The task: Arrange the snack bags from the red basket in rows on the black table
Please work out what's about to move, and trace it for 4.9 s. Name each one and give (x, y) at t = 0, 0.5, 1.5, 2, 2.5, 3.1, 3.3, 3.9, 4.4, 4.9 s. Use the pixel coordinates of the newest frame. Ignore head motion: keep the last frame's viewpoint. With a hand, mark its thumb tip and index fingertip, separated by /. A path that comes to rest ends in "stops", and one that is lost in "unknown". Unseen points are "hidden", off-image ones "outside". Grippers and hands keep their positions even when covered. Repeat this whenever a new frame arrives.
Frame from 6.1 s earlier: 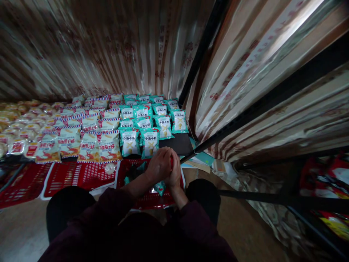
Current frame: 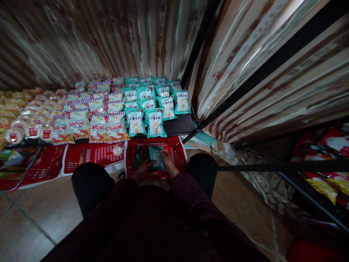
teal and white snack bag: (156, 158) (154, 157) (154, 151) (156, 152) (156, 154) (158, 157) (160, 157) (168, 157) (174, 154) (178, 148)
right hand: (161, 150)/(161, 153) (158, 153)/(160, 152) (157, 154)/(157, 152) (155, 156)/(154, 155) (156, 155)/(156, 155) (158, 158)/(160, 158) (161, 159)/(162, 159) (169, 160)/(169, 159) (180, 158)/(176, 156) (183, 151)/(180, 149)

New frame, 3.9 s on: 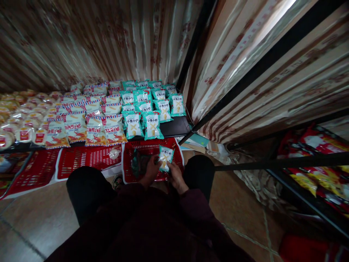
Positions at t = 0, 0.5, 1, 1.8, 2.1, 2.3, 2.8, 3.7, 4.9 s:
teal and white snack bag: (165, 159) (171, 156) (175, 149) (181, 127) (180, 125) (180, 124) (181, 118) (183, 112) (182, 110)
left hand: (162, 162)/(160, 156) (166, 160)/(166, 153) (169, 155)/(168, 148) (175, 134)/(173, 128) (176, 130)/(173, 125) (176, 128)/(173, 123) (177, 122)/(173, 115) (179, 117)/(175, 110) (178, 116)/(174, 111)
right hand: (166, 162)/(166, 160) (177, 159)/(173, 157) (180, 152)/(177, 150) (186, 137)/(186, 133) (187, 134)/(186, 132) (188, 133)/(186, 131) (182, 131)/(190, 129) (183, 126)/(185, 119) (186, 116)/(185, 112)

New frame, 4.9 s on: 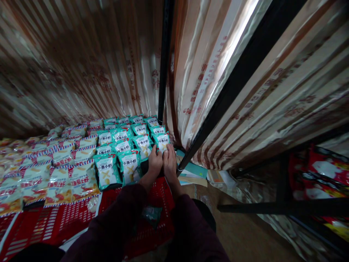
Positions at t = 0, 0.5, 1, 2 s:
right hand: (167, 152)/(167, 145) (166, 151)/(165, 144) (165, 147)/(168, 140) (165, 124)/(162, 127)

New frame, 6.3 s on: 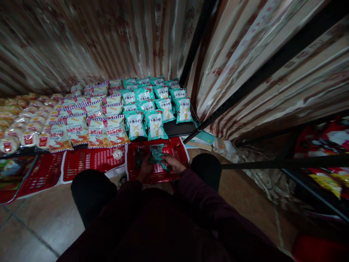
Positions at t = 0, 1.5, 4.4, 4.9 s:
left hand: (154, 163)/(151, 152) (154, 165)/(156, 157) (161, 161)/(160, 154) unknown

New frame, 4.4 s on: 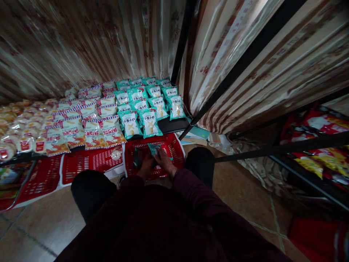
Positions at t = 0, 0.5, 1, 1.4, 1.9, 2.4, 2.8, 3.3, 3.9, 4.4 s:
teal and white snack bag: (154, 151) (157, 151) (160, 154) (165, 155) (170, 155) (174, 152) (175, 148) (176, 144) (175, 135) (172, 130)
right hand: (154, 156)/(156, 149) (154, 155)/(155, 153) (159, 157)/(160, 153) (166, 159)/(165, 153) (172, 158)/(171, 153) (177, 151)/(174, 149) (180, 148)/(178, 146) (183, 143)/(179, 145) (183, 133)/(178, 134) (180, 132)/(177, 128)

